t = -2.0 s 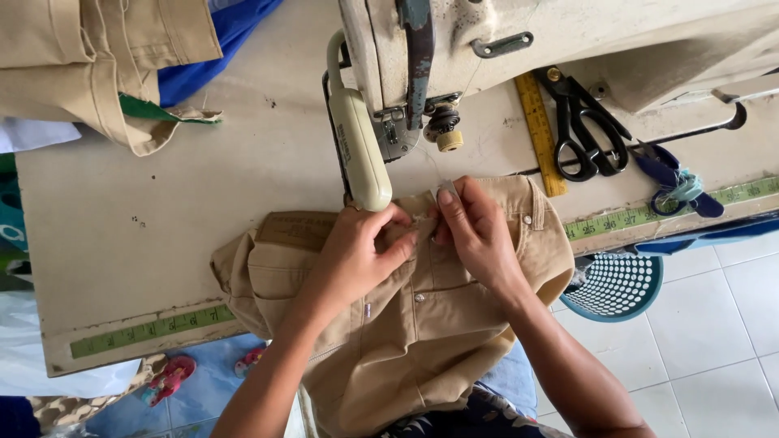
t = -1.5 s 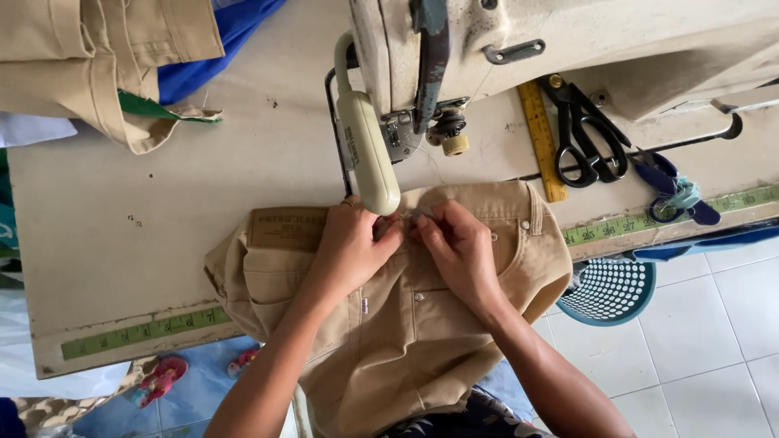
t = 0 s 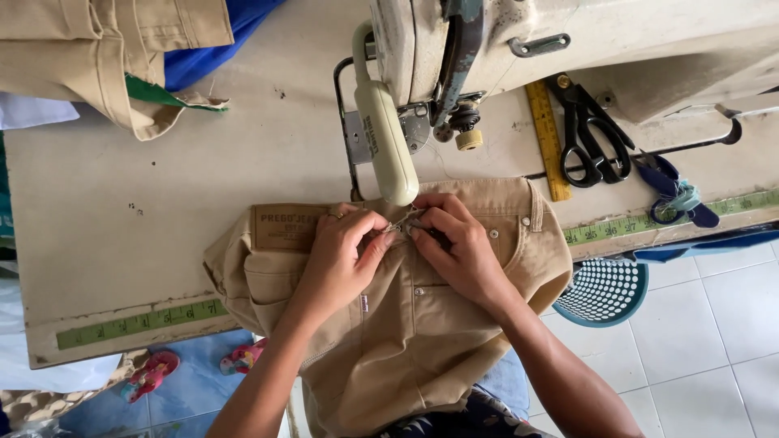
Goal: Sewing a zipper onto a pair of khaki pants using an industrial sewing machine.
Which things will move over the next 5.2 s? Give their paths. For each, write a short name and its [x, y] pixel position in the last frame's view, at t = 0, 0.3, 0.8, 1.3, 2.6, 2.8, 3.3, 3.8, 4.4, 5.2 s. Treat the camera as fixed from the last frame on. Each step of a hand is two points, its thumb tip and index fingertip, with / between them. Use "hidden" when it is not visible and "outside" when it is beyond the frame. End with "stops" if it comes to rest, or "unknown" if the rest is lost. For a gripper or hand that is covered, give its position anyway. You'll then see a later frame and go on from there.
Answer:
khaki pants with leather label: [392, 307] [392, 306] [390, 306] [395, 305] [390, 306] [389, 304] [386, 308] [389, 313] [384, 314] [380, 320]
razor blade: [410, 224] [409, 231] [429, 211] [413, 236] [408, 254] [424, 231] [416, 238] [403, 259] [401, 270] [398, 282]
left hand: [392, 236]/[389, 237] [387, 239]/[385, 245] [395, 252]/[391, 232] [403, 257]/[387, 261] [391, 267]/[376, 268] [394, 263]/[389, 258] [400, 267]/[382, 260] [394, 266]/[385, 272] [380, 275]/[378, 278] [353, 280]/[361, 293]
right hand: [413, 234]/[420, 234] [415, 238]/[421, 238] [427, 216]/[429, 225] [419, 245]/[425, 247] [413, 265]/[415, 259] [426, 238]/[428, 241] [415, 246]/[414, 252] [404, 264]/[408, 259] [404, 277]/[408, 269] [402, 292]/[391, 279]

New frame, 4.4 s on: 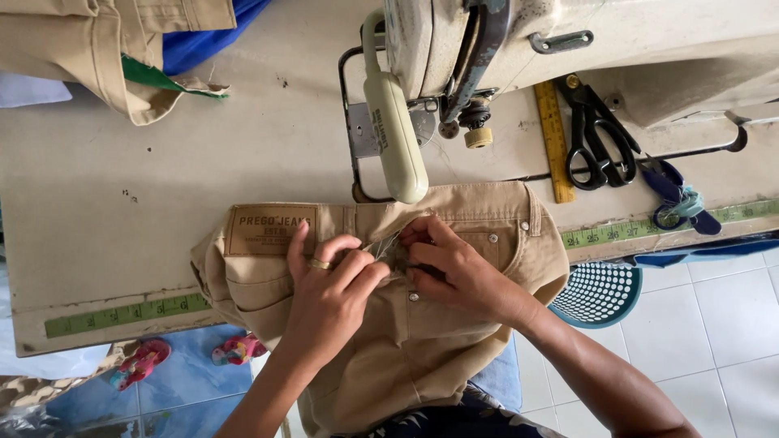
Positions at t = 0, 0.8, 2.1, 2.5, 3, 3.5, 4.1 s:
khaki pants with leather label: [386, 311] [382, 317] [383, 334] [383, 336] [379, 336] [378, 342] [382, 309]
razor blade: [404, 266] [401, 279] [398, 283] [398, 288] [396, 291] [392, 299] hidden
left hand: [383, 272]/[381, 274] [355, 276]/[363, 289] [370, 295]/[371, 311] [364, 301]/[367, 317] [354, 299]/[360, 319] [352, 298]/[366, 320] [391, 258]/[379, 256]
right hand: [407, 274]/[412, 266] [405, 289]/[393, 275] [403, 288]/[400, 287] [403, 294]/[399, 293] [401, 291]/[400, 295] [398, 303]/[414, 309] [415, 235]/[419, 231]

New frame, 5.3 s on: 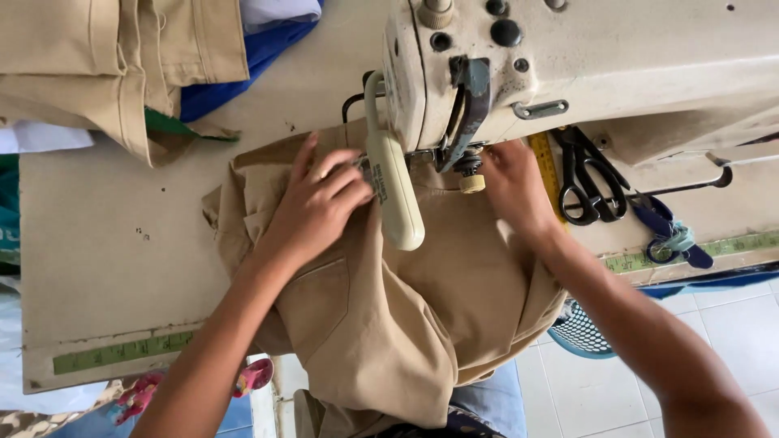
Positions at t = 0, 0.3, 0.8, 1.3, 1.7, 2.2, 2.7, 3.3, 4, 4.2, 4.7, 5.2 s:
khaki pants with leather label: [389, 274] [387, 284] [377, 275] [378, 279] [377, 278] [379, 278] [378, 277] [382, 283] [401, 317] [400, 314] [407, 304] [394, 302]
razor blade: hidden [417, 200] [379, 182] [374, 196] [377, 205] [376, 206] [375, 208] [446, 280] [508, 263] [479, 287] [440, 211] [444, 195]
left hand: [373, 199]/[364, 196] [373, 203]/[366, 202] [360, 202]/[357, 219] [358, 215]/[352, 228] [353, 223]/[349, 234] [347, 230]/[349, 235] [355, 234]/[350, 237] [340, 338]/[296, 309] [275, 385]/[284, 368] [312, 395]/[279, 369] [405, 323]/[391, 313] [396, 248]/[370, 239]
right hand: [486, 162]/[484, 163] [408, 207]/[407, 198] [410, 194]/[409, 168] [381, 204]/[398, 163] [392, 212]/[409, 168] [386, 214]/[407, 175] [382, 218]/[404, 185] [449, 292]/[445, 281] [516, 275]/[519, 272] [491, 295]/[488, 290] [440, 222]/[430, 231] [446, 209]/[436, 215]

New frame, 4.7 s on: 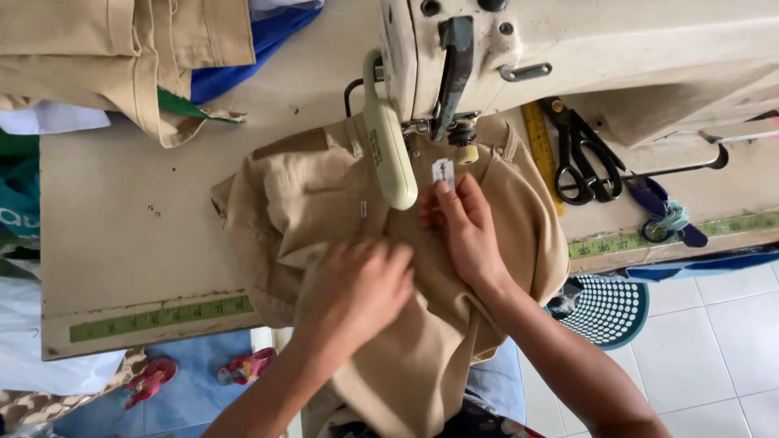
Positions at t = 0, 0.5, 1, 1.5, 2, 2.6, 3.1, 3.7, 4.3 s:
khaki pants with leather label: [411, 262] [399, 264] [396, 263] [383, 246] [378, 241] [378, 244] [392, 251] [393, 253] [384, 250]
razor blade: [443, 173] [447, 159] [434, 165] [392, 193] [381, 194] [379, 197] [381, 202] [384, 207] [376, 216]
left hand: [409, 278]/[396, 270] [401, 213]/[376, 205] [401, 194]/[372, 199] [357, 186]/[348, 211] [351, 183]/[345, 207] [341, 184]/[350, 206] [396, 204]/[374, 224] [365, 222]/[368, 239] [353, 225]/[359, 244]
right hand: [443, 184]/[433, 193] [449, 173]/[440, 178] [434, 178]/[426, 185] [390, 201]/[396, 195] [381, 204]/[387, 198] [384, 205]/[389, 201] [423, 189]/[414, 198] [390, 215]/[396, 214] [378, 218]/[387, 221]

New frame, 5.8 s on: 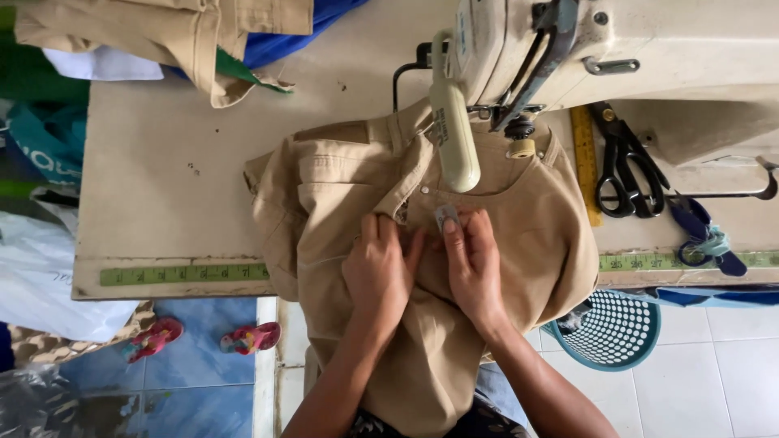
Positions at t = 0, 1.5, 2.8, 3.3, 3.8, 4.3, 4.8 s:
khaki pants with leather label: [426, 260] [418, 256] [430, 274] [427, 263] [412, 252] stops
razor blade: [447, 217] [416, 231] [473, 223] [440, 249] [404, 266] [403, 273] [404, 277]
left hand: [420, 227]/[390, 233] [382, 234]/[380, 258] [390, 344]/[418, 324] [401, 261]/[395, 267] [388, 264]/[387, 280] [376, 269]/[380, 287] [374, 271]/[382, 287]
right hand: [454, 222]/[448, 240] [422, 235]/[430, 242] [478, 226]/[468, 239] [448, 257]/[443, 269] [409, 272]/[415, 278] [408, 278]/[416, 286] [408, 282]/[419, 288]

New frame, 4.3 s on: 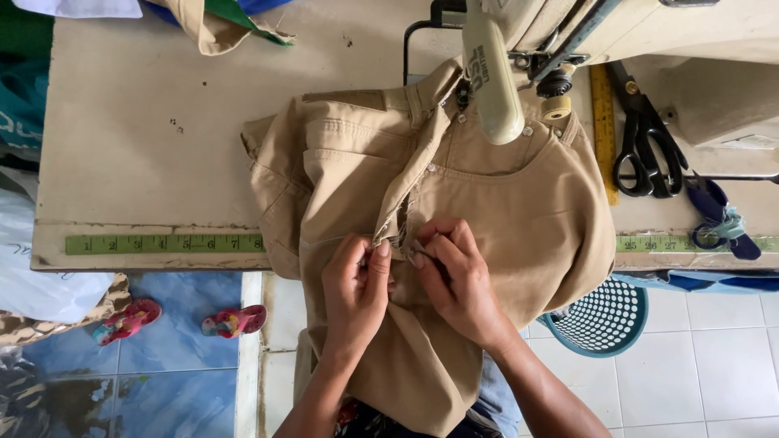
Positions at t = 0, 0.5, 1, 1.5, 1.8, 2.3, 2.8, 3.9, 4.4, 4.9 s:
razor blade: [411, 248] [414, 253] [444, 235] [405, 250] [396, 252] [395, 253] [395, 255] [398, 258] [397, 261] [427, 241]
left hand: [381, 244]/[383, 265] [378, 246]/[385, 265] [410, 255]/[391, 261] [382, 258]/[383, 269] [380, 261]/[382, 268] [379, 257]/[380, 272] [375, 261]/[376, 277] [372, 264]/[370, 281] [363, 263]/[369, 283] [426, 351]/[417, 305]
right hand: [417, 254]/[426, 264] [417, 258]/[429, 265] [452, 239]/[441, 253] [414, 259]/[413, 262] [405, 259]/[407, 260] [401, 259]/[410, 263] [400, 260]/[407, 263] [403, 265]/[412, 269] [400, 268]/[409, 274] [431, 249]/[421, 254]

